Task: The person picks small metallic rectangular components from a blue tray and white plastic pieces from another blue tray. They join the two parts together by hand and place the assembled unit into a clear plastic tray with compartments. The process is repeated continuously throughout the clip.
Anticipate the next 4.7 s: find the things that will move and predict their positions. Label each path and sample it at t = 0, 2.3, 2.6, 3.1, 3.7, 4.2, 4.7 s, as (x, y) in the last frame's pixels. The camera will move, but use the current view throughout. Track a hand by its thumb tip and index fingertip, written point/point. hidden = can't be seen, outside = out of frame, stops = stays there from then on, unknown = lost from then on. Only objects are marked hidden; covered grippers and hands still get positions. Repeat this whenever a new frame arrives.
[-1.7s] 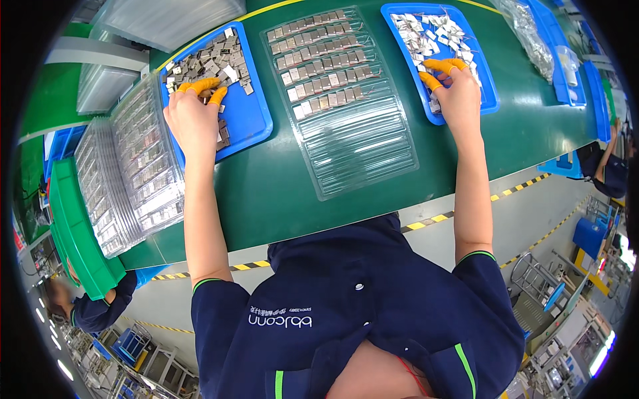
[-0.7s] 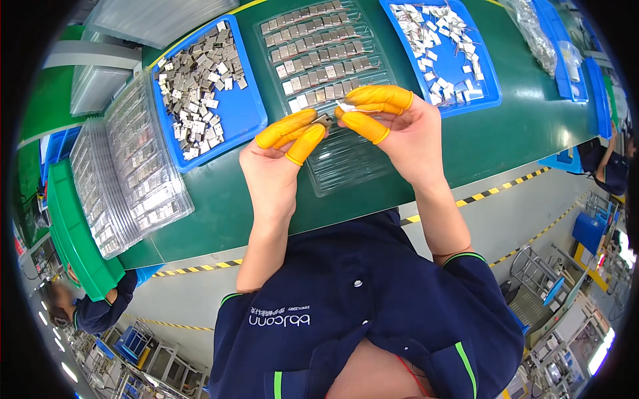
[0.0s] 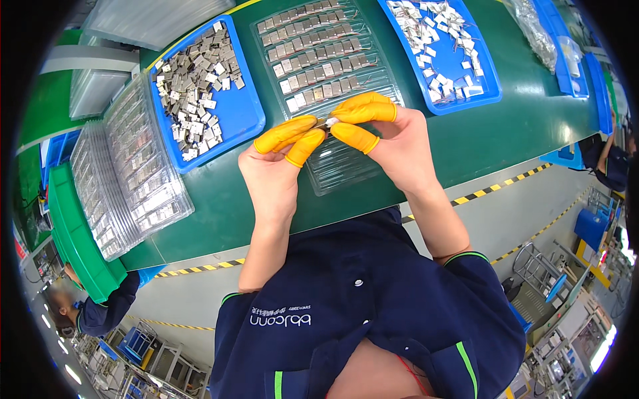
metal connector shell: (321, 125) (357, 82) stops
metal connector shell: hidden (219, 86) (239, 102) (280, 114) (314, 119) (339, 126) (349, 144)
white plastic insert with wire: hidden hidden hidden (420, 61) (400, 67) (351, 120) (360, 145)
left hand: (316, 139)/(307, 120) (223, 95)/(214, 84) (231, 116)/(222, 100) (269, 128)/(264, 106) (304, 129)/(300, 109) (329, 138)/(323, 114) (340, 157)/(338, 134)
right hand: (339, 134)/(336, 118) (432, 81)/(439, 66) (432, 76)/(441, 67) (429, 67)/(432, 58) (403, 79)/(411, 68) (369, 127)/(366, 105) (370, 150)/(360, 125)

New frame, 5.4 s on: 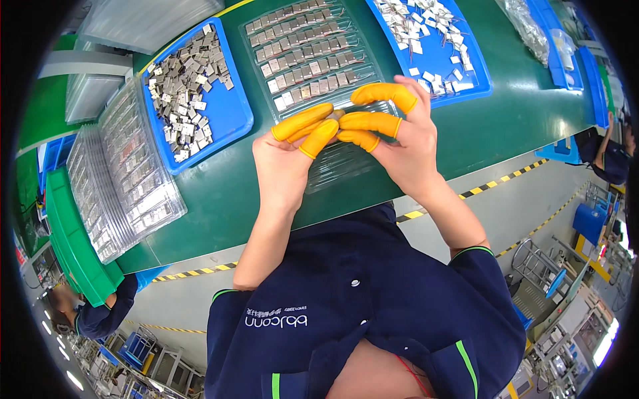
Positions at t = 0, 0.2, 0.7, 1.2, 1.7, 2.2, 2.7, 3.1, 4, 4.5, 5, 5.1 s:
metal connector shell: (336, 116) (334, 114) (351, 134) (346, 108) (340, 83) (342, 80) (343, 76) stops
metal connector shell: hidden hidden hidden hidden hidden hidden hidden hidden hidden (193, 93) (271, 121) (275, 121)
white plastic insert with wire: hidden hidden hidden hidden hidden hidden hidden hidden hidden (451, 35) (336, 112) (312, 128)
left hand: (328, 125)/(324, 104) (322, 121)/(318, 105) (341, 141)/(340, 122) (347, 123)/(345, 107) (333, 85)/(325, 68) (354, 115)/(359, 79) (360, 124)/(357, 84) (376, 175)/(387, 126) (213, 109)/(198, 102) (203, 101)/(188, 93) (262, 136)/(255, 118) (271, 137)/(262, 118)
right hand: (355, 128)/(358, 111) (354, 118)/(354, 99) (365, 154)/(359, 142) (374, 131)/(361, 109) (372, 93)/(368, 83) (384, 78)/(382, 67) (380, 73)/(371, 63) (444, 80)/(456, 60) (441, 45)/(447, 37) (456, 45)/(460, 34) (342, 117)/(344, 98) (321, 130)/(320, 113)

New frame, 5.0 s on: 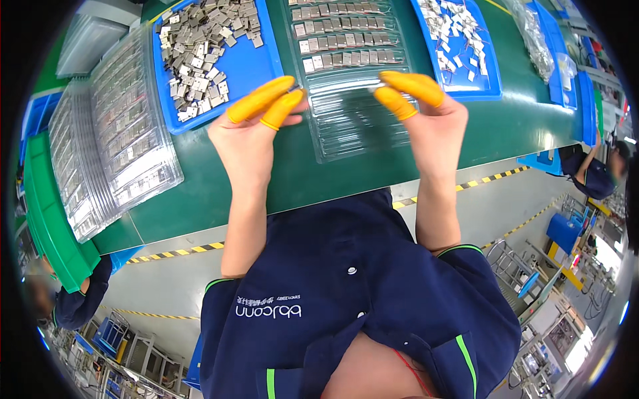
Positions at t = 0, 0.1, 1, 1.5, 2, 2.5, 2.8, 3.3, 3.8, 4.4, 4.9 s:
metal connector shell: (297, 88) (301, 88) (316, 101) (315, 122) (330, 110) (315, 83) (307, 67) stops
white plastic insert with wire: (375, 88) (348, 100) (326, 102) (326, 128) hidden hidden hidden hidden hidden hidden hidden
metal connector shell: hidden hidden hidden hidden hidden hidden hidden hidden (233, 41) (262, 53) (299, 91)
white plastic insert with wire: hidden hidden hidden hidden hidden hidden hidden hidden hidden (456, 36) (432, 60)
left hand: (291, 100)/(283, 80) (299, 102)/(291, 82) (310, 114)/(304, 96) (305, 128)/(301, 109) (323, 124)/(314, 102) (328, 168)/(331, 154) (326, 152)/(332, 140) (218, 59)/(204, 31) (227, 53)/(219, 39) (259, 64)/(253, 51) (295, 99)/(287, 76)
right hand: (381, 94)/(386, 76) (357, 103)/(358, 86) (332, 115)/(331, 97) (330, 138)/(323, 119) (338, 117)/(339, 102) (333, 94)/(324, 85) (335, 75)/(334, 62) (451, 45)/(461, 31) (439, 45)/(445, 33) (461, 41)/(464, 34) (433, 65)/(438, 48)

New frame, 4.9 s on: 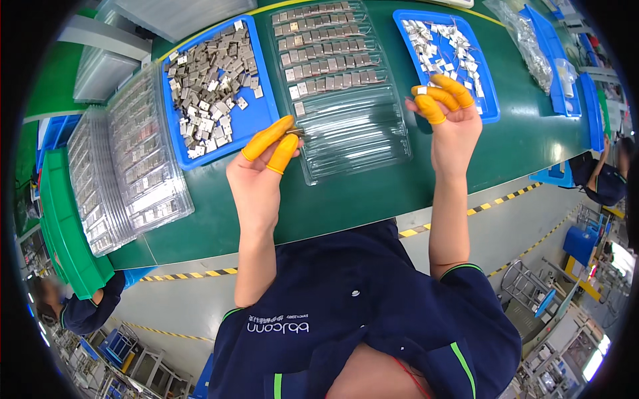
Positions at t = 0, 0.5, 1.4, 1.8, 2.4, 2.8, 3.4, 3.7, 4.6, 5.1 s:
metal connector shell: (295, 132) (315, 138) (336, 126) (311, 143) (309, 150) (317, 129) hidden hidden (311, 147) (315, 113)
white plastic insert with wire: (421, 91) (328, 137) (345, 124) hidden hidden hidden hidden hidden hidden hidden
left hand: (290, 140)/(284, 117) (308, 150)/(302, 129) (313, 142)/(307, 128) (313, 157)/(307, 156) (301, 158)/(301, 147) (303, 168)/(299, 158) (325, 181)/(325, 168) (321, 179)/(319, 166) (303, 148)/(305, 140) (303, 162)/(294, 152)
right hand: (422, 96)/(427, 77) (341, 142)/(342, 121) (342, 142)/(341, 126) (335, 157)/(326, 125) (325, 150)/(324, 140) (333, 137)/(338, 120) (327, 147)/(333, 132) (328, 152)/(325, 139) (330, 144)/(325, 129) (338, 116)/(338, 109)

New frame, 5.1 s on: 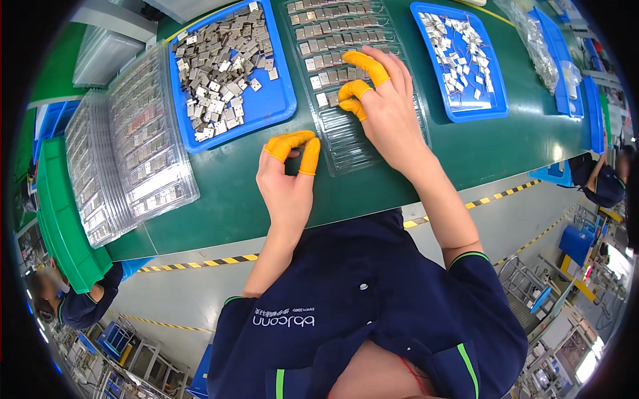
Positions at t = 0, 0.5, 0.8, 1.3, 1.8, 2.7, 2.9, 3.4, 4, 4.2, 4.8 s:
metal connector shell: hidden hidden hidden (242, 74) (280, 94) (341, 105) (343, 111) (348, 116) (335, 128) (332, 133) (357, 176)
white plastic insert with wire: hidden hidden hidden hidden (453, 62) (379, 93) (391, 91) (373, 105) (351, 122) (346, 130) (364, 178)
left hand: (317, 147)/(308, 136) (279, 124)/(272, 109) (247, 85)/(230, 68) (240, 86)/(235, 75) (279, 107)/(273, 86) (329, 118)/(325, 98) (335, 119)/(332, 104) (336, 126)/(335, 109) (328, 139)/(321, 122) (327, 145)/(319, 126) (347, 178)/(346, 159)
right hand: (355, 103)/(355, 95) (398, 77)/(402, 61) (459, 71)/(469, 55) (455, 73)/(458, 61) (461, 72)/(464, 65) (396, 95)/(395, 76) (398, 97)/(394, 77) (474, 74)/(481, 66) (366, 125)/(365, 108) (362, 135)/(359, 122) (366, 182)/(353, 158)

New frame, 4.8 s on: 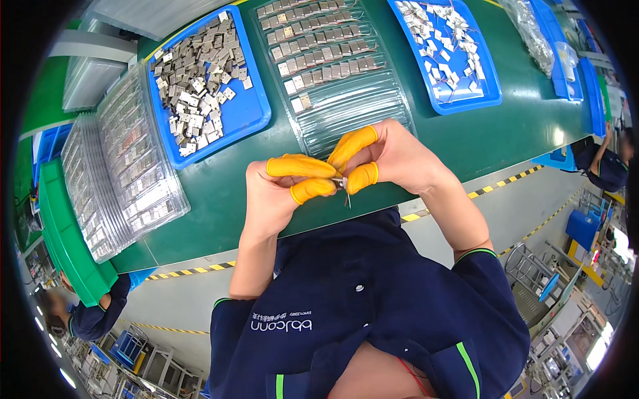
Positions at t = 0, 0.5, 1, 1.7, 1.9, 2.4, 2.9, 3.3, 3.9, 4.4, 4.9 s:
metal connector shell: (336, 181) (321, 104) (315, 97) stops
metal connector shell: hidden hidden hidden (246, 78) (246, 79) (242, 79) (245, 77) (317, 118) (349, 162) (339, 158) (306, 111)
white plastic insert with wire: hidden hidden hidden (447, 66) (450, 58) (436, 57) (418, 69) (331, 114) (361, 163) hidden hidden
left hand: (326, 184)/(325, 164) (277, 139)/(273, 117) (223, 115)/(217, 100) (243, 89)/(224, 86) (243, 89)/(225, 84) (243, 90)/(228, 82) (245, 90)/(238, 81) (313, 131)/(309, 111) (337, 167)/(339, 155) (330, 166)/(334, 157) (286, 136)/(287, 121)
right hand: (345, 187)/(332, 162) (335, 111)/(336, 98) (389, 68)/(392, 61) (444, 71)/(452, 61) (452, 64)/(458, 54) (441, 63)/(446, 52) (419, 77)/(422, 56) (350, 118)/(346, 99) (361, 167)/(349, 146) (346, 165)/(342, 150) (329, 113)/(327, 99)

